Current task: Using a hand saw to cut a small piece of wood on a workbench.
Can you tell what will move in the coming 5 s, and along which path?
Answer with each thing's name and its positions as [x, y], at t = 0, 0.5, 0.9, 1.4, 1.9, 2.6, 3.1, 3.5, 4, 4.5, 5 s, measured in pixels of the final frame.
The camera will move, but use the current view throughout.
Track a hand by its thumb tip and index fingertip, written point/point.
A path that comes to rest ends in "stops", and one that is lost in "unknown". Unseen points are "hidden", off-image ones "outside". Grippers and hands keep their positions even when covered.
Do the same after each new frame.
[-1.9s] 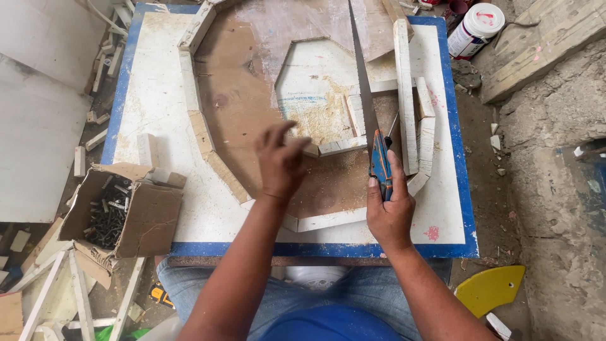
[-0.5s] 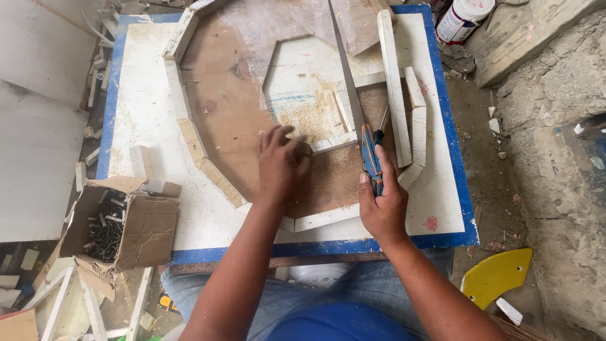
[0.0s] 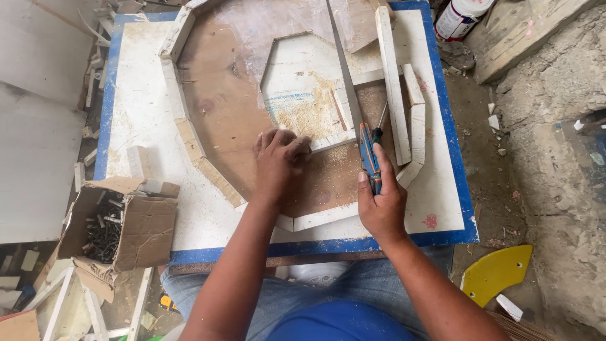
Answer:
hand saw with blue and orange handle: [351, 95] [350, 94] [348, 92] [348, 93] [348, 95] [348, 96] [341, 97] [336, 98] [346, 97] stops
small angled wood piece: [296, 147] [296, 147] [296, 147] [296, 148] [295, 148] [295, 147] [294, 148] [290, 145] [291, 147] [287, 149] [283, 145]
left hand: [308, 158]/[310, 141] [306, 158]/[308, 141] [303, 157]/[306, 142] [301, 158]/[304, 153] [305, 157]/[307, 148] [300, 156]/[306, 150] [298, 158]/[305, 150] [305, 157]/[304, 150] [293, 163]/[293, 140] [295, 163]/[297, 154] [288, 158]/[290, 144]
right hand: [365, 174]/[377, 144] [364, 174]/[375, 144] [362, 174]/[373, 144] [362, 174]/[373, 144] [359, 177]/[370, 148] [357, 179]/[371, 148] [354, 181]/[364, 150] [351, 180]/[357, 151] [357, 182]/[366, 154] stops

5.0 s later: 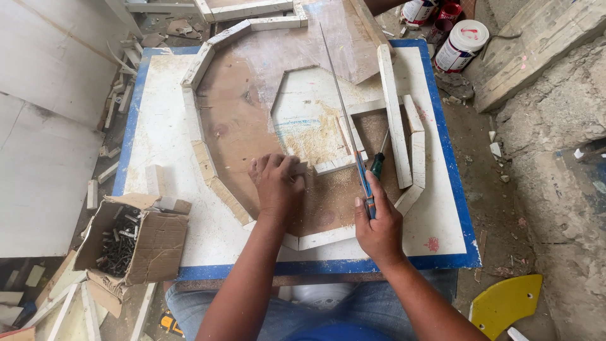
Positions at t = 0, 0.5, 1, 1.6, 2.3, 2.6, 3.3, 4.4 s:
left hand: [295, 178]/[298, 164] [309, 176]/[311, 176] [303, 187]/[309, 174] [309, 183]/[313, 166] [312, 178]/[315, 162] [312, 179]/[314, 167] [289, 174]/[306, 162] [308, 181]/[305, 171]

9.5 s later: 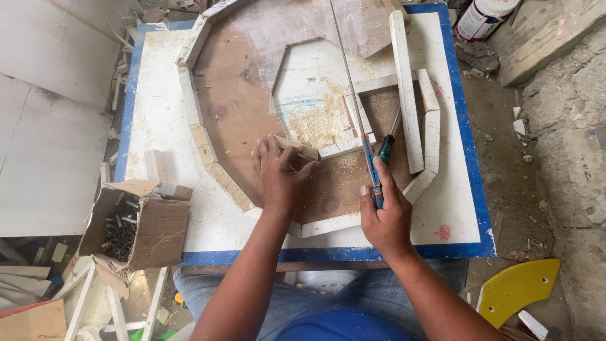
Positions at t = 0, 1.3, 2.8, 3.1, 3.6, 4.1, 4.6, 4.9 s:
hand saw with blue and orange handle: [355, 100] [359, 101] [353, 101] [345, 105] stops
left hand: [316, 166]/[301, 154] [285, 156]/[293, 145] [305, 161]/[315, 154] [308, 161]/[315, 152] [306, 158]/[315, 150] [306, 160]/[314, 151] [299, 160]/[302, 116] [286, 161]/[301, 137]

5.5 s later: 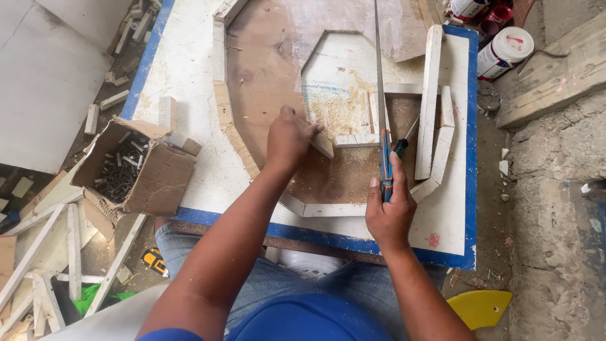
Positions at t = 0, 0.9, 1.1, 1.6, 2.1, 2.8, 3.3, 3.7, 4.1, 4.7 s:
left hand: [324, 128]/[296, 117] [324, 144]/[332, 137] [318, 143]/[325, 132] [323, 144]/[331, 138] [322, 144]/[330, 137] [326, 146]/[330, 136] stops

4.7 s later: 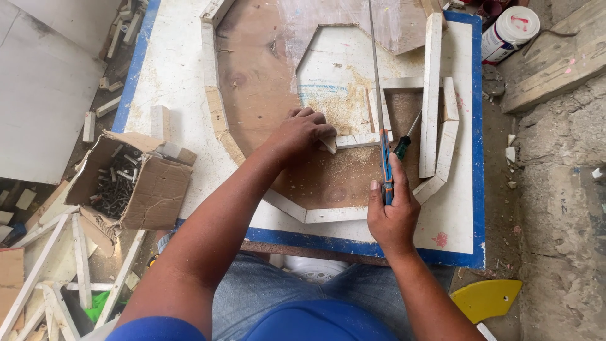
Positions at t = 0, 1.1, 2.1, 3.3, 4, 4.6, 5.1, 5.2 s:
hand saw with blue and orange handle: [379, 95] [378, 96] [379, 93] [383, 95] [447, 113] [430, 140] [425, 142] [426, 144]
left hand: [326, 149]/[329, 139] [321, 148]/[317, 130] [323, 150]/[324, 135] [323, 149]/[329, 137] stops
right hand: [378, 184]/[394, 158] [378, 184]/[394, 158] [379, 185]/[394, 159] [381, 186]/[396, 160] [508, 204]/[508, 180] [484, 139]/[500, 130] [478, 143]/[487, 128] [481, 144]/[486, 129]

